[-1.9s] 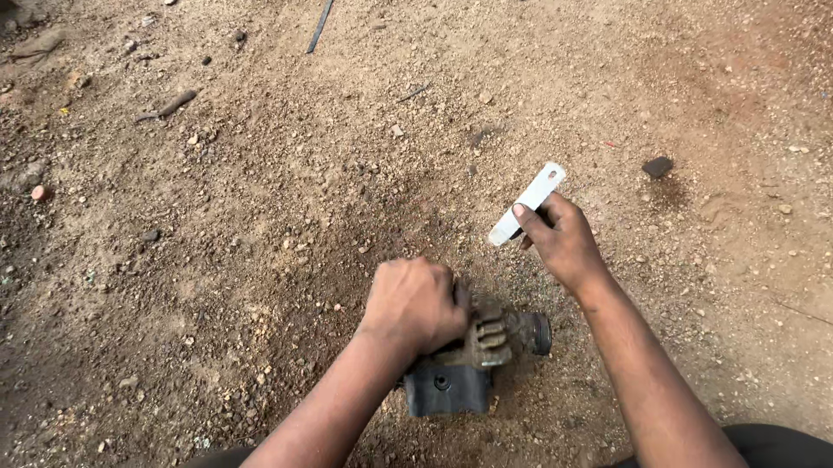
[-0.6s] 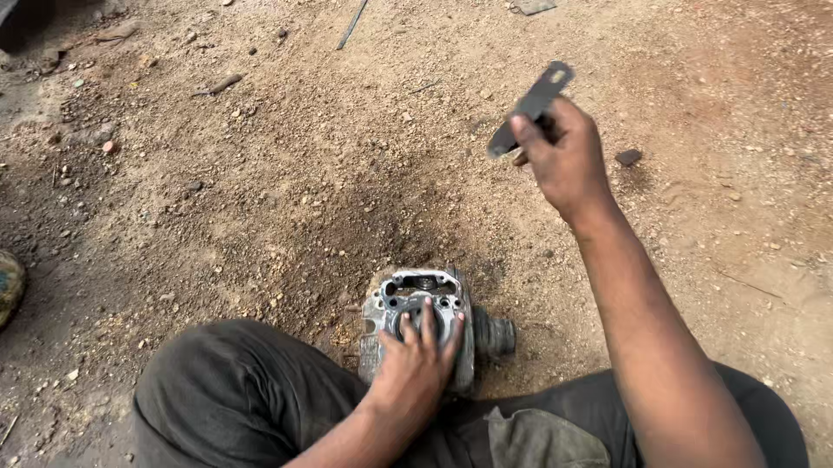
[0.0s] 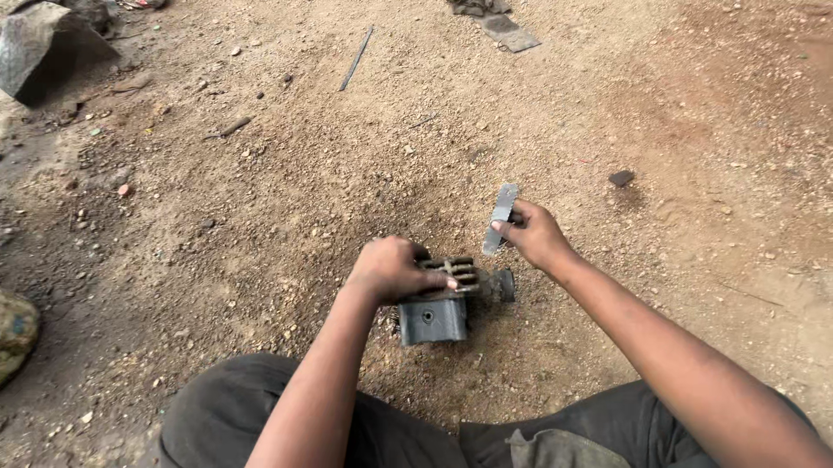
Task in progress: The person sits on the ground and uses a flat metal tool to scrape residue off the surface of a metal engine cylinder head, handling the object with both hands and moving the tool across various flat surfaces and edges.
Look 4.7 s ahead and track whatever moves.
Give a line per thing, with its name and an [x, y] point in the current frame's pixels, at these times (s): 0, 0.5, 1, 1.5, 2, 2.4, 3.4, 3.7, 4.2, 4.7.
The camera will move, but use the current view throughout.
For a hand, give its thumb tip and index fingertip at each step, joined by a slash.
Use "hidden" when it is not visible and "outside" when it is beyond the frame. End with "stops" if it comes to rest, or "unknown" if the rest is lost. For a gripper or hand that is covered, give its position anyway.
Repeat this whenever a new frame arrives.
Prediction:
metal engine cylinder head: [439, 294] [434, 297] [442, 276] [434, 271] [433, 263] stops
flat metal scraper blade: [500, 218] [489, 225] [506, 212] [495, 198] [491, 217] [524, 198] [540, 207] [539, 227] [536, 228] [544, 197]
left hand: [451, 289]/[424, 269] [448, 275]/[416, 270] [464, 251]/[425, 246] [456, 246]/[416, 244] [459, 229]/[411, 237] stops
right hand: [495, 227]/[497, 219] [487, 233]/[484, 218] [503, 219]/[495, 212] [490, 205]/[488, 191] [493, 216]/[496, 194] [518, 204]/[520, 200] [530, 221]/[528, 227] [530, 238]/[526, 247] [529, 234]/[527, 245] [535, 208]/[535, 209]

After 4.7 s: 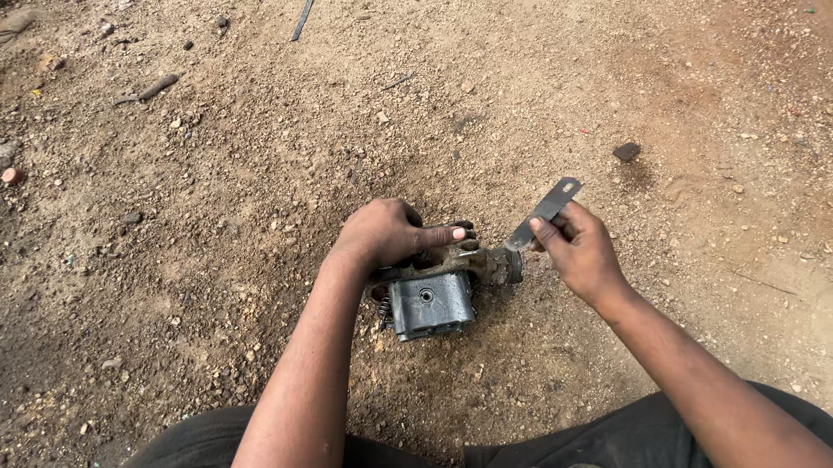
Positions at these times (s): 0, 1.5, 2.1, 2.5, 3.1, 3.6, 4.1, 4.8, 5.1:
flat metal scraper blade: [544, 214] [515, 217] [519, 217] [545, 191] [529, 217] [542, 177] [520, 207] [520, 216] [523, 216]
right hand: [536, 224]/[535, 226] [512, 218]/[506, 219] [519, 213]/[516, 210] [531, 206]/[528, 209] [536, 210]/[529, 214] [527, 197]/[520, 193] [517, 215]/[508, 212] [517, 225]/[511, 226] [521, 226]/[514, 228]

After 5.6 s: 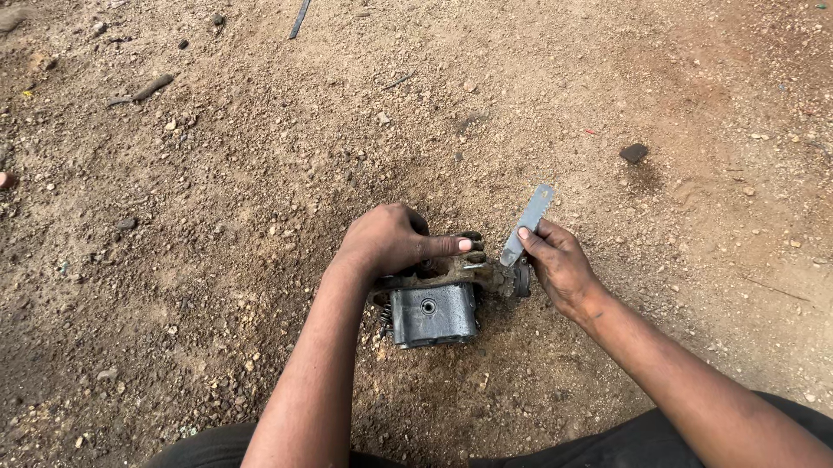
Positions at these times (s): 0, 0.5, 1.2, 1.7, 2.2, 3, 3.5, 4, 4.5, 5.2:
flat metal scraper blade: [527, 225] [527, 217] [524, 218] [491, 216] [514, 227] [505, 225] [521, 219] [521, 219] [515, 217] [519, 228]
right hand: [522, 234]/[518, 235] [520, 229]/[515, 234] [519, 237]/[515, 237] [500, 238]/[496, 229] [506, 251]/[513, 245] [506, 247]/[511, 248] [514, 246]/[517, 232] [509, 237]/[508, 213] [506, 236]/[508, 190] [510, 234]/[516, 246]

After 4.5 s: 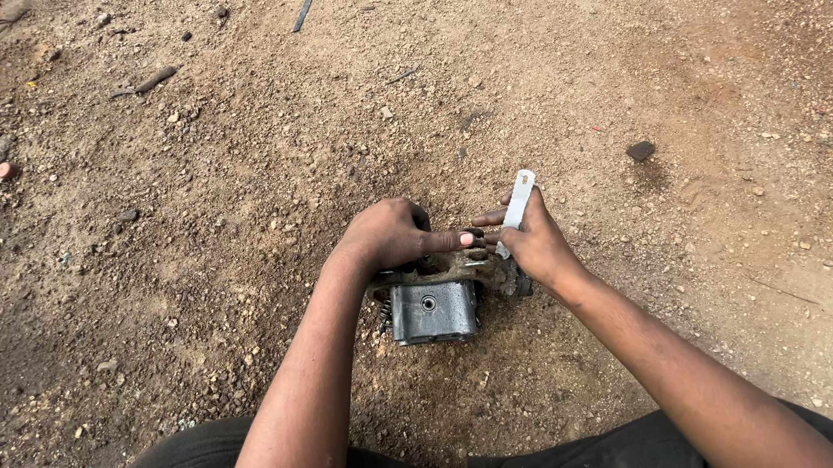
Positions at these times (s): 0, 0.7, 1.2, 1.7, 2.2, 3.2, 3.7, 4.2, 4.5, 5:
flat metal scraper blade: [515, 213] [519, 224] [517, 237] [495, 286] [541, 248] [526, 242] [519, 253] [506, 256] [505, 243] [510, 242]
right hand: [506, 232]/[509, 185] [510, 230]/[516, 242] [510, 241]/[513, 250] [493, 297]/[499, 303] [529, 251]/[517, 238] [520, 238]/[518, 249] [512, 249]/[512, 256] [501, 254]/[500, 241] [496, 244]/[499, 256] [505, 239]/[507, 254]

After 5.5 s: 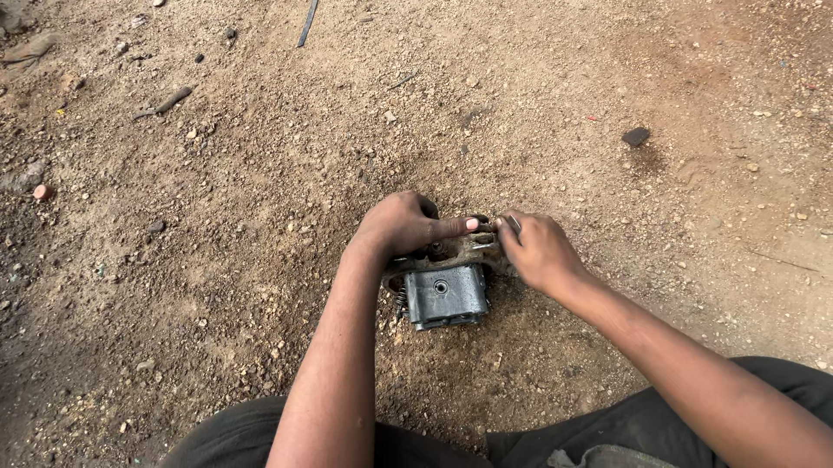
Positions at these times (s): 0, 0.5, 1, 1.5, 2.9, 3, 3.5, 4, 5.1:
flat metal scraper blade: [510, 227] [514, 226] [503, 231] [521, 220] [509, 224] [510, 228] [513, 220] [527, 210] [517, 233]
right hand: [506, 222]/[513, 245] [506, 224]/[510, 242] [499, 233]/[499, 229] [514, 217]/[522, 242] [503, 222]/[509, 234] [504, 227]/[506, 230] [506, 219]/[513, 245] [524, 200]/[514, 220] [505, 223]/[511, 237]

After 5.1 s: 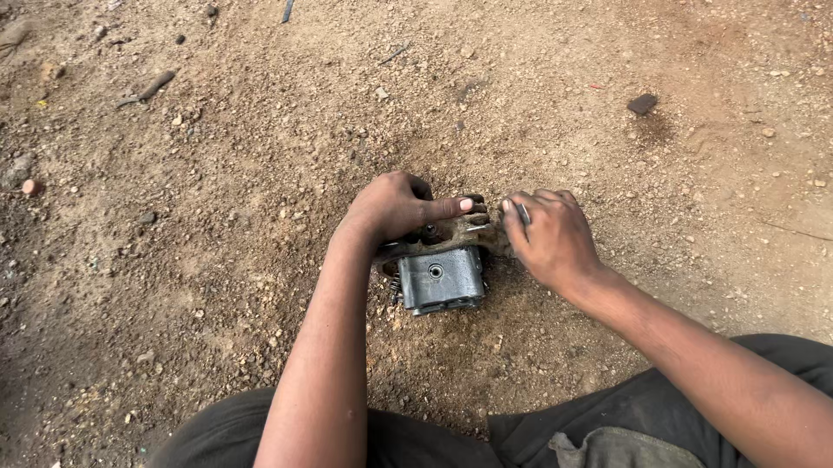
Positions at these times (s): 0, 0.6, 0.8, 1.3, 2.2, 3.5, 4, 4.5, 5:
flat metal scraper blade: [519, 214] [509, 208] [504, 221] [515, 220] [504, 223] [556, 174] [549, 195] [536, 207] [527, 210]
right hand: [506, 205]/[512, 220] [501, 211]/[505, 223] [501, 223]/[501, 217] [506, 215]/[508, 228] [505, 225]/[504, 211] [553, 165]/[536, 188] [548, 190]/[536, 206] [533, 194]/[532, 217] [531, 203]/[526, 221]

